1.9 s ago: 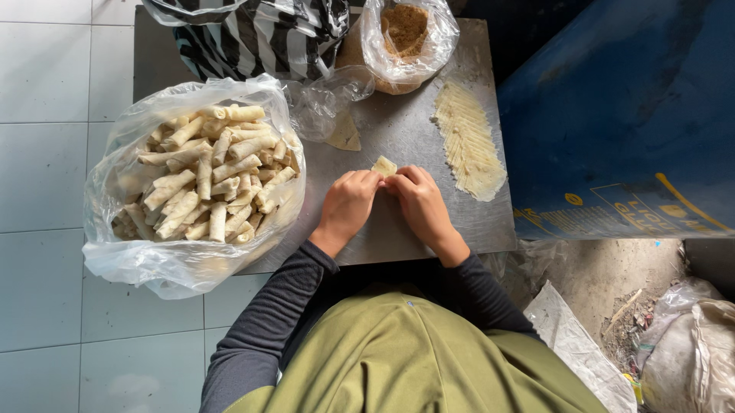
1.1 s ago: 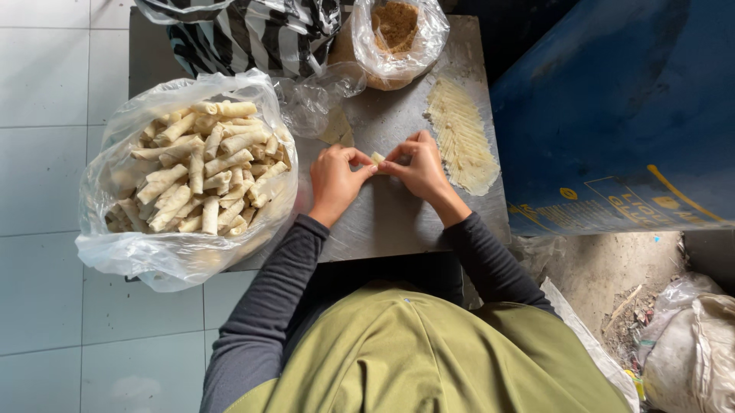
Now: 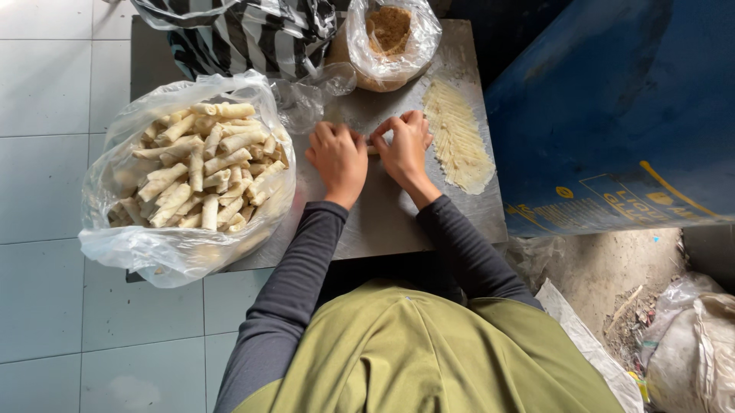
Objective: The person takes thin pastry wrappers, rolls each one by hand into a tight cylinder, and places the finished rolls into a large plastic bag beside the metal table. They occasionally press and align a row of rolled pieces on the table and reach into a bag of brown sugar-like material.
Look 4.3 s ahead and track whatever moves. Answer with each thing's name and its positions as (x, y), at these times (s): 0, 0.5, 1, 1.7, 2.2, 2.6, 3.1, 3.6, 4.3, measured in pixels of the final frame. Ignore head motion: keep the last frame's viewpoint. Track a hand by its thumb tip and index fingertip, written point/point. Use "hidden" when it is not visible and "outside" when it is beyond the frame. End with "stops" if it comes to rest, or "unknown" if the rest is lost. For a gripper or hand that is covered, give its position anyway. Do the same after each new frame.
thin pastry wrapper: (371, 148) (312, 142) hidden hidden hidden hidden hidden hidden hidden
thin pastry wrapper: hidden hidden (471, 179) (464, 175) (464, 171) (503, 121) (395, 169) stops
left hand: (364, 138)/(354, 139) (348, 177)/(345, 169) (432, 197)/(435, 182) (454, 173)/(455, 168) (460, 163)/(457, 162) (435, 167)/(441, 158) (387, 165)/(376, 154) (381, 159)/(376, 162) (384, 169)/(375, 159)
right hand: (374, 139)/(380, 136) (315, 143)/(316, 128) (458, 162)/(462, 149) (470, 171)/(472, 171) (474, 168)/(476, 166) (492, 134)/(493, 130) (435, 112)/(438, 105) (388, 46)/(391, 35) (411, 15)/(405, 16)

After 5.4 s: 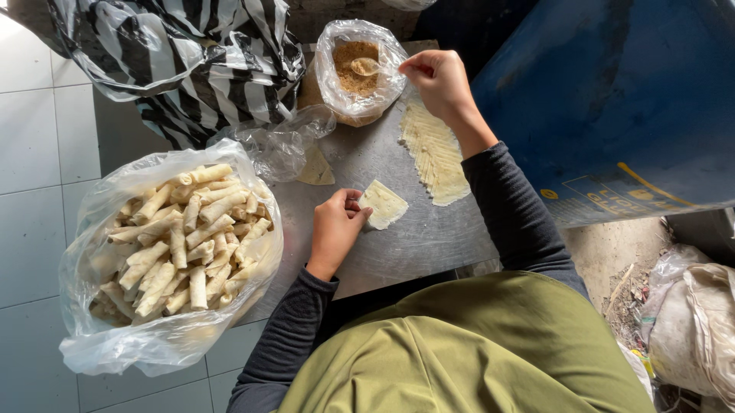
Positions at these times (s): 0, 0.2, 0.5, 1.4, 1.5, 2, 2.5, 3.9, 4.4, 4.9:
clear plastic spoon: (382, 68) (385, 79) (390, 76) (401, 142) (403, 180) (393, 212) (400, 102) hidden hidden hidden
left hand: (370, 209)/(359, 194) (370, 209)/(359, 194) (371, 210)/(360, 194) (370, 210)/(360, 196) (369, 213)/(360, 197) (369, 214)/(360, 197) (371, 213)/(370, 202) stops
right hand: (406, 69)/(401, 68) (414, 86)/(407, 84) (417, 81)/(411, 78) (431, 143)/(423, 141) (426, 177)/(420, 176) (426, 221)/(412, 212) (428, 120)/(430, 119) (385, 215)/(384, 208) stops

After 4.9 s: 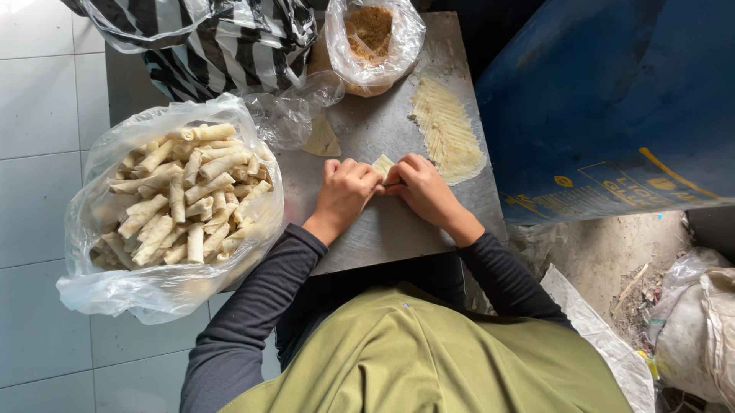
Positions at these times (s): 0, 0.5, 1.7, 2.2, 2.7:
left hand: (381, 181)/(377, 181) (382, 177)/(378, 175) (388, 181)/(376, 164) (438, 171)/(437, 166) (439, 164)/(450, 151)
right hand: (390, 185)/(393, 178) (392, 180)/(394, 172) (272, 200)/(261, 173) (444, 185)/(453, 173) (465, 155)/(464, 156)

